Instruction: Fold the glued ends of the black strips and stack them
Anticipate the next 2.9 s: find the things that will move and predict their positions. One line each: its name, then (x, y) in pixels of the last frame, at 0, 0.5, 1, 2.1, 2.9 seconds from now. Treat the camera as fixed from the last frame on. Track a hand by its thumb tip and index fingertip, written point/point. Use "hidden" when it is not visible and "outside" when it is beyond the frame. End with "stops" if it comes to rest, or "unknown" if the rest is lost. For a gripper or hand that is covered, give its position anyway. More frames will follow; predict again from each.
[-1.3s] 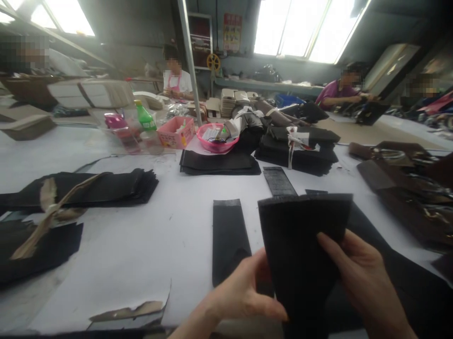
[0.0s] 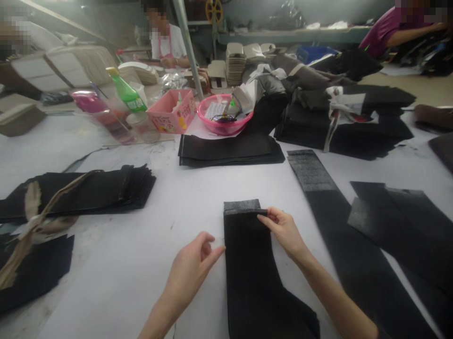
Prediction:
black strip with glued end: (254, 278) (250, 264) (251, 257) (250, 253) (249, 251)
left hand: (223, 249)/(217, 250) (230, 218)/(226, 229) (230, 216)/(227, 227) (230, 217)/(226, 219) (230, 217)/(226, 217)

